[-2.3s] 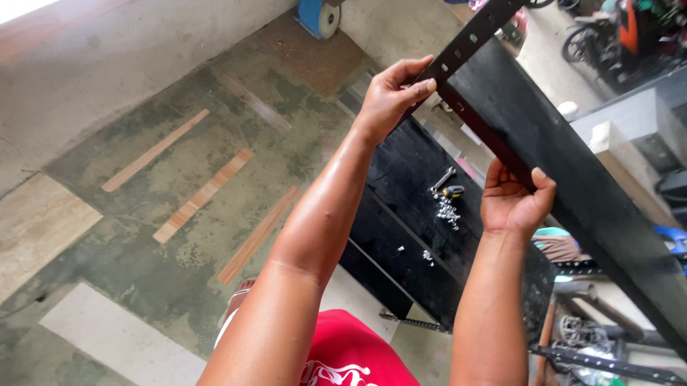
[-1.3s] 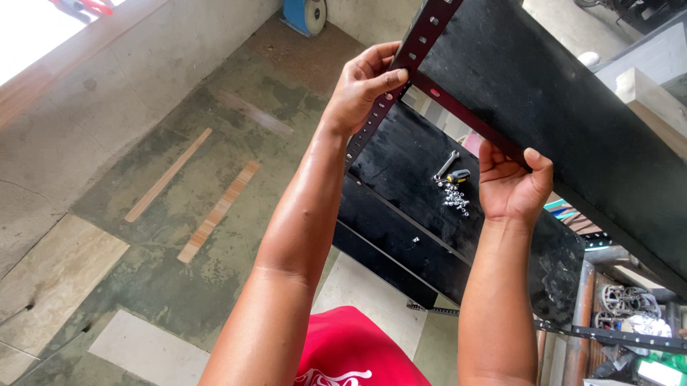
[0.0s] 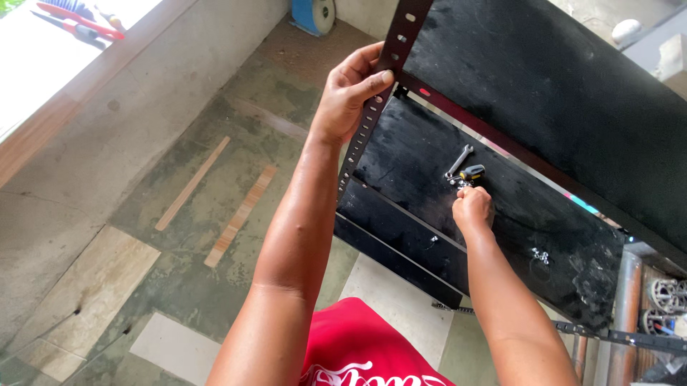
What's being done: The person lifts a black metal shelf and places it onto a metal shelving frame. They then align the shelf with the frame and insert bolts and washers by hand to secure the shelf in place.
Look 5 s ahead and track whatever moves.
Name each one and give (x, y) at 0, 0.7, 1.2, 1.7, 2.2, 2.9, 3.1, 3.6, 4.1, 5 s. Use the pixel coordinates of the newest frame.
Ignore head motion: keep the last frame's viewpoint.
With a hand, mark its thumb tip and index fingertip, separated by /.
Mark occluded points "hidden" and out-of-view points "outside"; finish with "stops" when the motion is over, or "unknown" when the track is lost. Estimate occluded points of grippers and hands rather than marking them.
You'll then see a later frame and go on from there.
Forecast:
black metal shelf panel: (564, 113) (569, 108) (528, 103) (524, 86) (533, 95) (530, 98) (530, 99) (534, 105) (537, 108) (538, 109)
left hand: (388, 74)/(391, 46) (391, 80)/(395, 51) (373, 74)/(381, 47) (369, 50)/(378, 22) (367, 55)/(377, 29) (370, 59)/(380, 33) (369, 58)/(379, 31) (372, 62)/(384, 35) stops
right hand: (462, 197)/(459, 194) (446, 165)/(442, 162) (392, 74)/(395, 65) (388, 39)/(395, 38) (388, 41)/(388, 42) (394, 38)/(391, 42) (394, 38)/(392, 41) (396, 39)/(392, 46) (393, 43)/(390, 54) (400, 46)/(393, 55)

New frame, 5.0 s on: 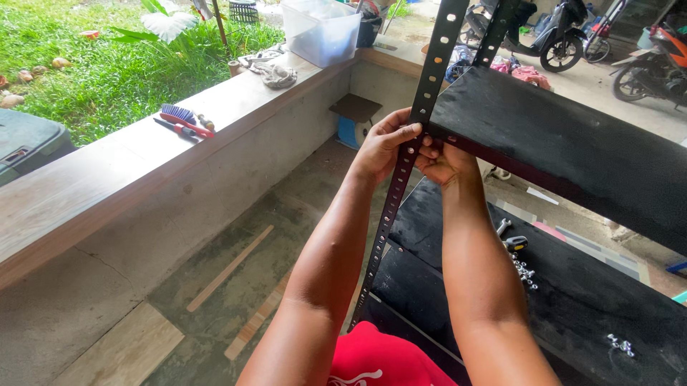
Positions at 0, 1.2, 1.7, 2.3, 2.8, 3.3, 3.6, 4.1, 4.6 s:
black metal shelf panel: (571, 154) (563, 148) (562, 148) (561, 149) (556, 145) (558, 148) (559, 150) stops

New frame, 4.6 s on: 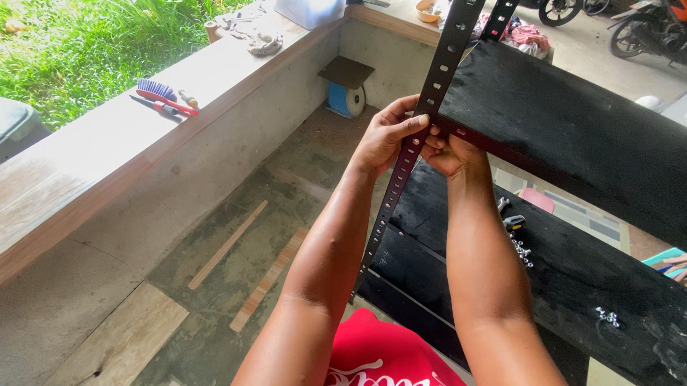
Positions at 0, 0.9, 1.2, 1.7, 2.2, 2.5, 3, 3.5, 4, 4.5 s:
black metal shelf panel: (574, 138) (571, 140) (571, 140) (576, 152) (575, 153) (575, 155) (575, 159) (574, 160) stops
left hand: (422, 116)/(427, 96) (423, 117)/(429, 98) (424, 119)/(429, 99) (426, 122)/(434, 103) (425, 123)/(433, 104) (426, 125)/(435, 106) (426, 128)/(435, 110) (426, 130)/(433, 111) (427, 133)/(437, 111) (427, 136)/(437, 115)
right hand: (438, 104)/(433, 111) (442, 109)/(436, 115) (445, 110)/(438, 116) (449, 112)/(441, 117) (449, 112)/(440, 117) (458, 114)/(443, 118) (446, 120)/(440, 123) (450, 121)/(443, 125) (449, 121)/(442, 128) (443, 124)/(440, 133)

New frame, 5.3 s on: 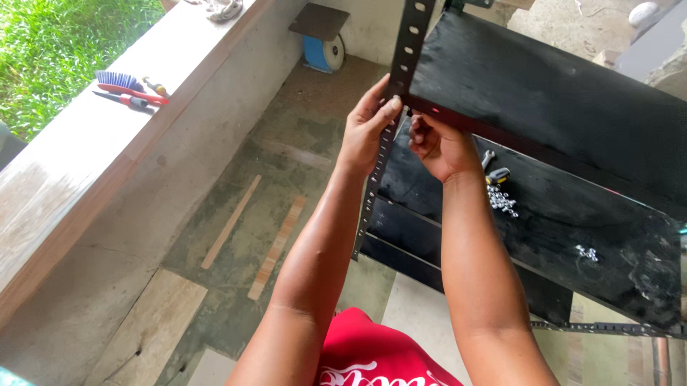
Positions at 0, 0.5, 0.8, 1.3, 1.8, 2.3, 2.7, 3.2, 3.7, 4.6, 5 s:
black metal shelf panel: (553, 113) (577, 112) (577, 112) (577, 112) (577, 112) (577, 112) (577, 112) (577, 112) (559, 107) (565, 114) (566, 114)
small silver bolt: hidden hidden hidden hidden hidden hidden (409, 129) (418, 99) hidden hidden hidden
left hand: (395, 106)/(392, 78) (433, 180)/(431, 168) (471, 210)/(472, 202) (483, 210)/(492, 199) (491, 204)/(490, 203) (449, 179)/(450, 169) (411, 129)/(408, 121) (414, 101)/(415, 96) (418, 98)/(416, 100) stops
right hand: (426, 111)/(420, 114) (453, 201)/(451, 203) (487, 216)/(486, 216) (500, 209)/(501, 208) (503, 210)/(506, 209) (475, 182)/(471, 181) (442, 119)/(438, 117) (435, 93)/(430, 94) (436, 90)/(427, 95) (435, 93)/(428, 97) (438, 96)/(428, 98)

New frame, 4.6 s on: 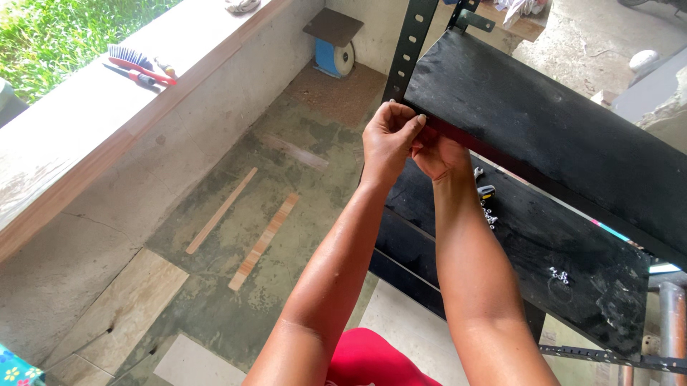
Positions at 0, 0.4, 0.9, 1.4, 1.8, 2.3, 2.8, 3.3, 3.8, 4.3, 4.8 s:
left hand: (422, 115)/(415, 117) (422, 114)/(414, 116) (422, 115)/(418, 116) (422, 116)/(413, 106) (423, 117)/(414, 106) (426, 118)/(430, 99) stops
right hand: (436, 109)/(429, 112) (439, 113)/(429, 113) (440, 112)/(431, 110) (437, 114)/(429, 111) (439, 113)/(431, 109) (443, 110)/(433, 105) (444, 114)/(432, 107) (441, 115)/(430, 108) (442, 117)/(433, 111) (442, 117)/(431, 111) (450, 115)/(438, 113)

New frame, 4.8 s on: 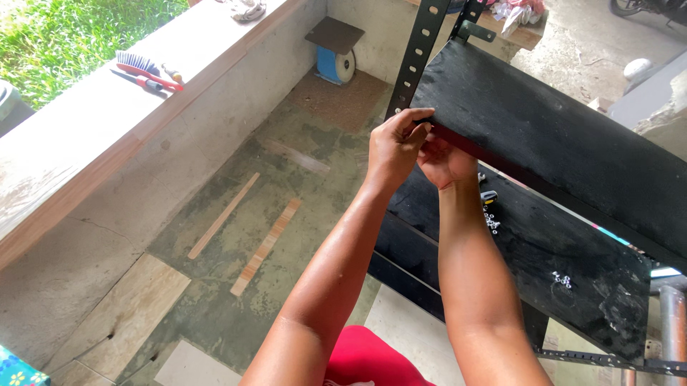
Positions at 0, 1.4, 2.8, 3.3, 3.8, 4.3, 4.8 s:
black metal shelf panel: (560, 153) (561, 154) outside stops
small silver bolt: hidden (440, 130) (434, 81) stops
left hand: (428, 127)/(431, 111) (435, 131)/(438, 114) (529, 232)/(535, 207) (586, 301)/(597, 275) (568, 299)/(578, 281) (524, 253)/(532, 244) (523, 238)/(525, 233)
right hand: (452, 122)/(440, 120) (449, 131)/(436, 122) (540, 227)/(532, 216) (597, 299)/(592, 283) (579, 300)/(574, 286) (554, 266)/(558, 262) (553, 249)/(555, 256)

